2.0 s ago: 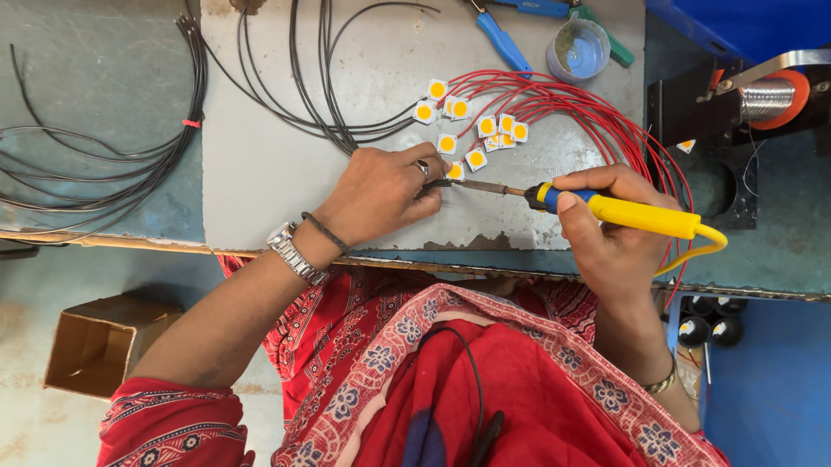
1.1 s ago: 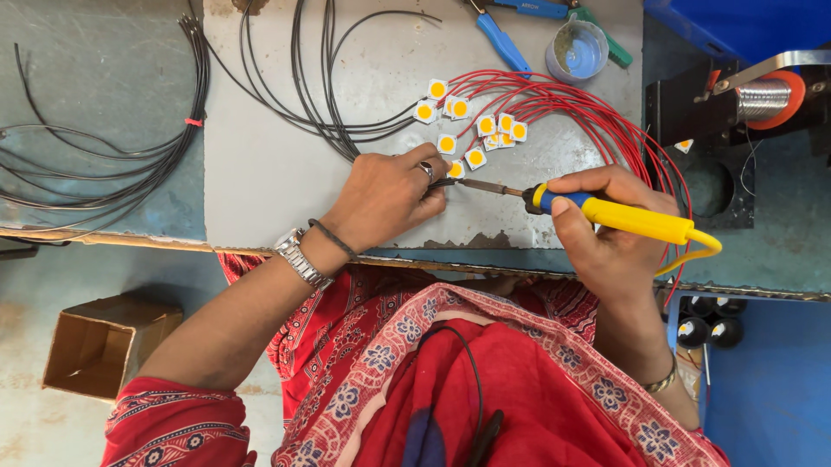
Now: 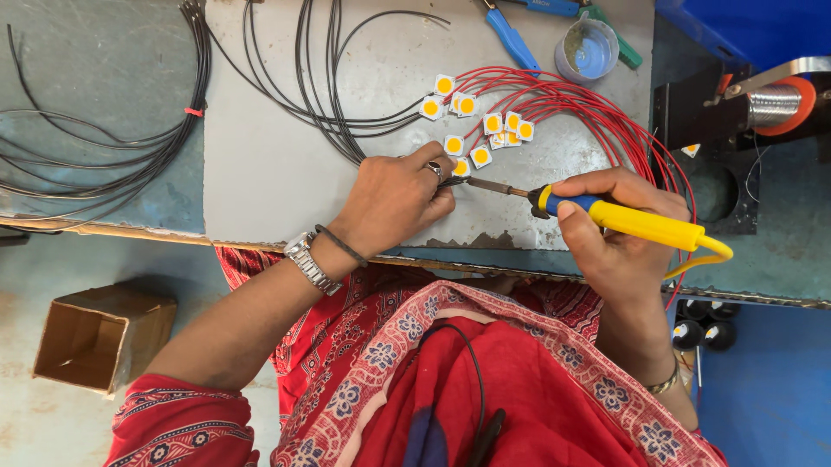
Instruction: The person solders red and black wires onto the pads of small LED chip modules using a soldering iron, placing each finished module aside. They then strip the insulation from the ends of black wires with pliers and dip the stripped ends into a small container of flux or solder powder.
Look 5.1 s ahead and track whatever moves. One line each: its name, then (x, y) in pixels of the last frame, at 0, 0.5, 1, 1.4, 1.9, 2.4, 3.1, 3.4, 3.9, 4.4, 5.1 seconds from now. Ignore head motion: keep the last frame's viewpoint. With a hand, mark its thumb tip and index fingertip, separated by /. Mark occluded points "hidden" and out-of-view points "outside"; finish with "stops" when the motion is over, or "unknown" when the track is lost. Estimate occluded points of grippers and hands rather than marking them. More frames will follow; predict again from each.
yellow and blue soldering iron: (587, 208) (628, 200) (530, 136) (506, 141) (509, 146) (510, 152) (600, 187) (643, 239) (603, 237) (584, 246) (590, 243)
loose bunch of black wires: (330, 109) (331, 109) (326, 110) (286, 109) (311, 115) (322, 116) (328, 123) (332, 128) stops
yellow LED module with red wire: (461, 167) (461, 169) (459, 177) (444, 135) stops
yellow LED module with red wire: (480, 156) (480, 156) (480, 156) (482, 164) (475, 179) (460, 192) (465, 191) stops
left hand: (448, 190)/(442, 174) (449, 191)/(444, 177) (441, 211)/(432, 200) (418, 159)/(404, 151) (443, 195)/(449, 179) (436, 212)/(434, 198) (444, 222)/(454, 191) (447, 225)/(455, 193) stops
right hand: (563, 201)/(565, 192) (610, 192)/(613, 184) (513, 167)/(514, 140) (487, 181)/(491, 149) (473, 194)/(495, 159) (467, 201)/(497, 163) (582, 221)/(604, 187) (652, 239)/(664, 226) (584, 227)/(593, 217) (557, 238)/(563, 226) (561, 233)/(569, 221)

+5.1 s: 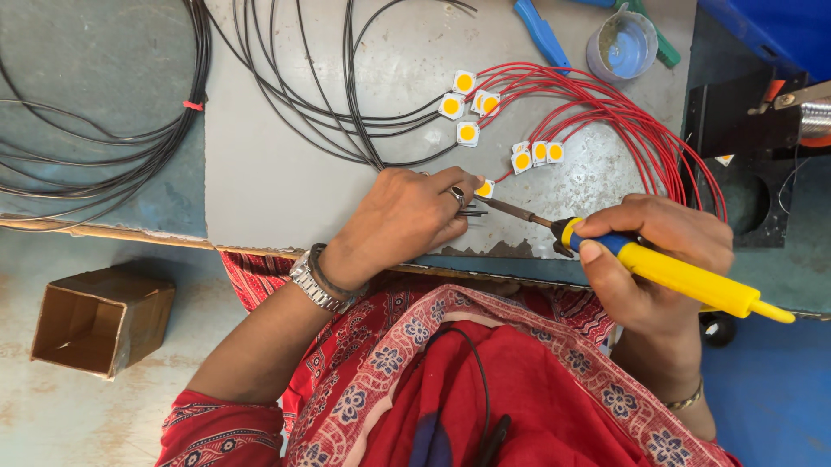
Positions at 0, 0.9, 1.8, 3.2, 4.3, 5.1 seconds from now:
yellow and blue soldering iron: (614, 249) (671, 221) (545, 25) (570, 98) (503, 145) (509, 158)
loose bunch of black wires: (344, 117) (343, 114) (351, 107) (271, 101) (302, 133) (311, 141)
yellow LED module with red wire: (484, 188) (485, 188) (491, 183) (438, 165) stops
yellow LED module with red wire: (522, 161) (522, 161) (522, 161) (504, 183) (459, 188) (455, 205)
left hand: (462, 219)/(472, 188) (464, 218)/(471, 189) (474, 212)/(475, 191) (417, 128)/(417, 110) (432, 227)/(431, 212) (443, 231)/(438, 212)
right hand: (584, 237)/(593, 224) (653, 213)/(662, 194) (529, 85)/(514, 40) (515, 151)/(530, 129) (478, 190)/(478, 169) (467, 207)/(481, 183)

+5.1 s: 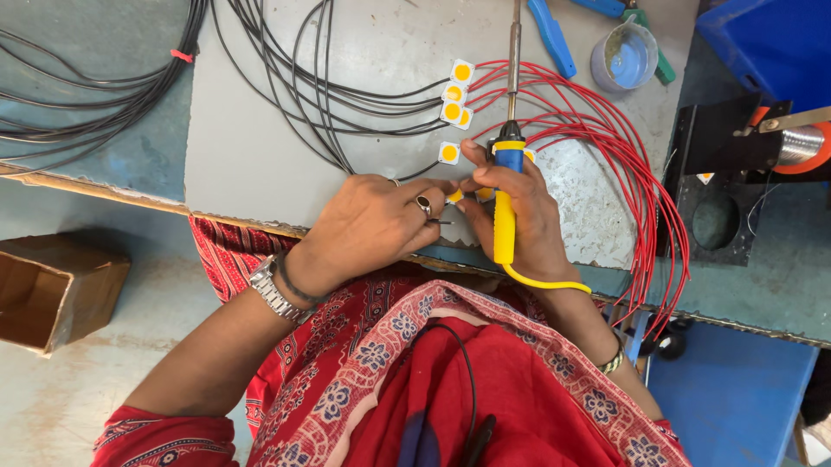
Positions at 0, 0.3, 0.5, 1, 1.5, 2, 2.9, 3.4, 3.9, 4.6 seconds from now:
yellow and blue soldering iron: (509, 156) (562, 190) (629, 227) (634, 266) (605, 255) (580, 267) (574, 270) (596, 265) (591, 180) (493, 136)
loose bunch of black wires: (312, 114) (313, 112) (315, 113) (317, 117) (318, 116) (318, 114) (319, 114) (318, 113) (289, 109) (281, 101)
yellow LED module with red wire: (454, 196) (454, 196) (454, 197) (457, 195) (458, 194) (458, 195) (458, 195) (456, 196) (454, 160) (454, 152)
yellow LED module with red wire: (486, 192) (487, 192) (487, 192) (487, 192) (487, 192) (487, 192) (487, 192) (487, 192) (487, 192) (461, 178)
left hand: (436, 222)/(433, 202) (432, 226)/(440, 196) (432, 226)/(439, 196) (437, 230)/(439, 196) (438, 228)/(440, 199) (438, 226)/(441, 199) (440, 224)/(440, 201) (440, 227)/(427, 215) (432, 198)/(421, 189) (427, 192)/(431, 178)
right hand: (461, 201)/(480, 177) (526, 222)/(543, 204) (608, 272)/(642, 218) (645, 265)/(639, 249) (591, 244)/(593, 236) (553, 258)/(559, 243) (544, 259)/(549, 249) (572, 257)/(579, 240) (561, 220)/(575, 185) (455, 186)/(476, 149)

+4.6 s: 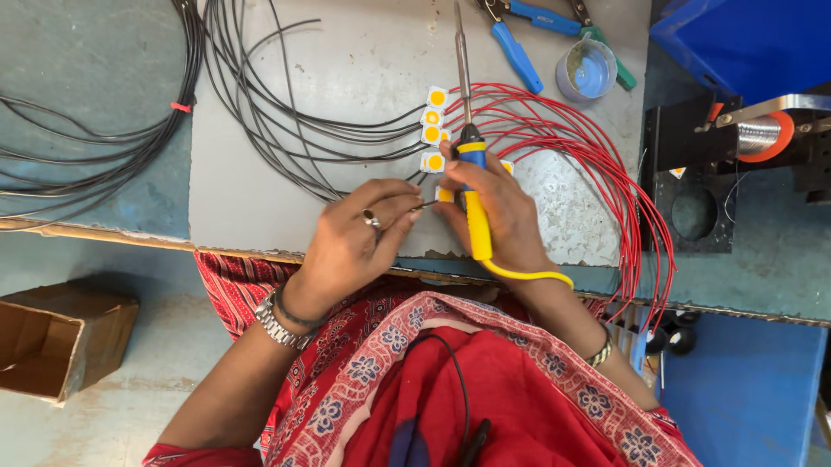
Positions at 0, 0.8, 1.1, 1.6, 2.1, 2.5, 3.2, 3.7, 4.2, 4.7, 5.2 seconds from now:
yellow and blue soldering iron: (471, 153) (484, 165) (552, 211) (596, 253) (566, 250) (543, 270) (548, 263) (725, 243) outside (759, 227) (756, 220)
loose bunch of black wires: (270, 140) (269, 139) (269, 141) (267, 145) (268, 145) (267, 144) (270, 144) (267, 146) (269, 160) stops
yellow LED module with red wire: (445, 195) (441, 200) (441, 200) (443, 200) (444, 201) (442, 202) (444, 200) (442, 205) (427, 210) stops
left hand: (413, 211)/(416, 198) (422, 224)/(427, 200) (422, 221)/(430, 199) (425, 224)/(429, 201) (425, 227)/(432, 202) (424, 226)/(426, 206) (426, 223)/(431, 201) (423, 229)/(429, 206) (401, 228)/(391, 234) stops
right hand: (442, 203)/(456, 167) (455, 211)/(469, 174) (534, 238)/(558, 198) (584, 245)/(587, 239) (543, 241)/(549, 230) (513, 263)/(520, 253) (514, 253)/(524, 242) (697, 251)/(720, 230) outside (738, 208)/(743, 210) (734, 206)/(738, 206)

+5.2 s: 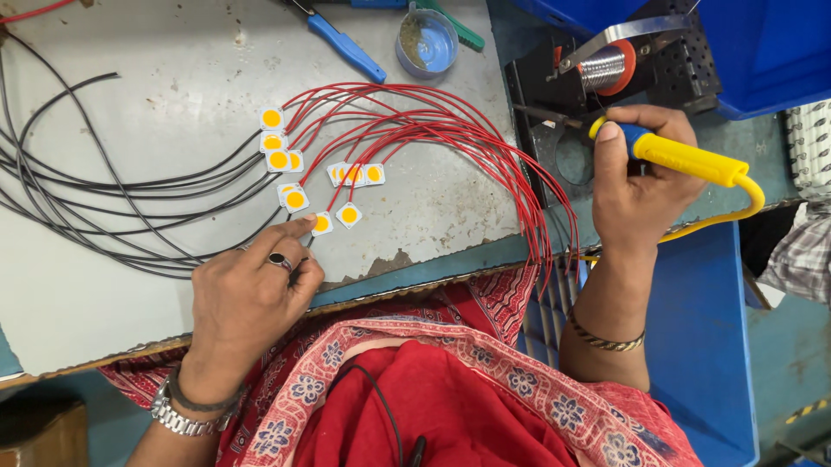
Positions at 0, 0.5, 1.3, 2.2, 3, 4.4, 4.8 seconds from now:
yellow and blue soldering iron: (632, 139) (633, 137) (614, 150) (376, 181) (433, 202) (503, 238) (492, 249)
loose bunch of black wires: (97, 231) (95, 226) (105, 212) (115, 222) (122, 226) (137, 226) (135, 226)
yellow LED module with red wire: (319, 223) (322, 221) (312, 191) stops
left hand: (301, 252)/(294, 258) (304, 249)/(294, 258) (317, 245)/(317, 223) (336, 256)/(327, 252) (340, 260)/(325, 260) (346, 257)/(337, 244) (348, 257)/(335, 249)
right hand: (611, 130)/(614, 129) (614, 127)/(618, 127) (655, 170)/(620, 141) (359, 224)/(357, 200) (411, 229)/(410, 205) (469, 232)/(477, 220) (457, 242)/(464, 228)

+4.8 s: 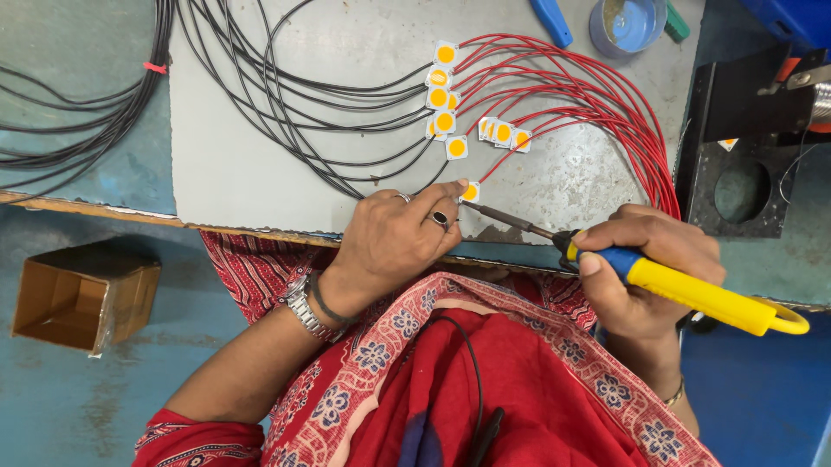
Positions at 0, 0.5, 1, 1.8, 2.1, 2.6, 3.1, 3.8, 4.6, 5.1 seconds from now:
yellow and blue soldering iron: (618, 263) (618, 267) (612, 267) (625, 266) (657, 237) (574, 100) (542, 115) (500, 127) (515, 161) (522, 162)
loose bunch of black wires: (282, 128) (282, 128) (283, 127) (281, 127) (280, 126) (252, 107) (248, 96) (247, 89) (271, 119) (270, 121)
yellow LED module with red wire: (469, 192) (469, 190) (470, 192) (469, 191) (470, 191) (450, 137) stops
yellow LED module with red wire: (521, 140) (521, 140) (521, 140) (521, 140) (521, 140) (521, 140) (503, 156) (453, 171) (457, 192) (455, 193)
left hand: (450, 221)/(441, 209) (452, 217)/(440, 209) (451, 217)/(442, 209) (452, 215)/(440, 208) (451, 215)/(441, 208) (399, 140)/(398, 125) (415, 160)/(419, 144) (405, 169)/(401, 159) (438, 222)/(428, 215) (439, 215)/(429, 207)
right hand: (583, 244)/(592, 232) (580, 253)/(587, 238) (575, 254)/(582, 239) (591, 254)/(597, 237) (622, 235)/(642, 215) (513, 154)/(546, 116) (489, 168)/(510, 130) (449, 185)/(473, 143) (468, 204)/(485, 177) (475, 205)/(488, 176)

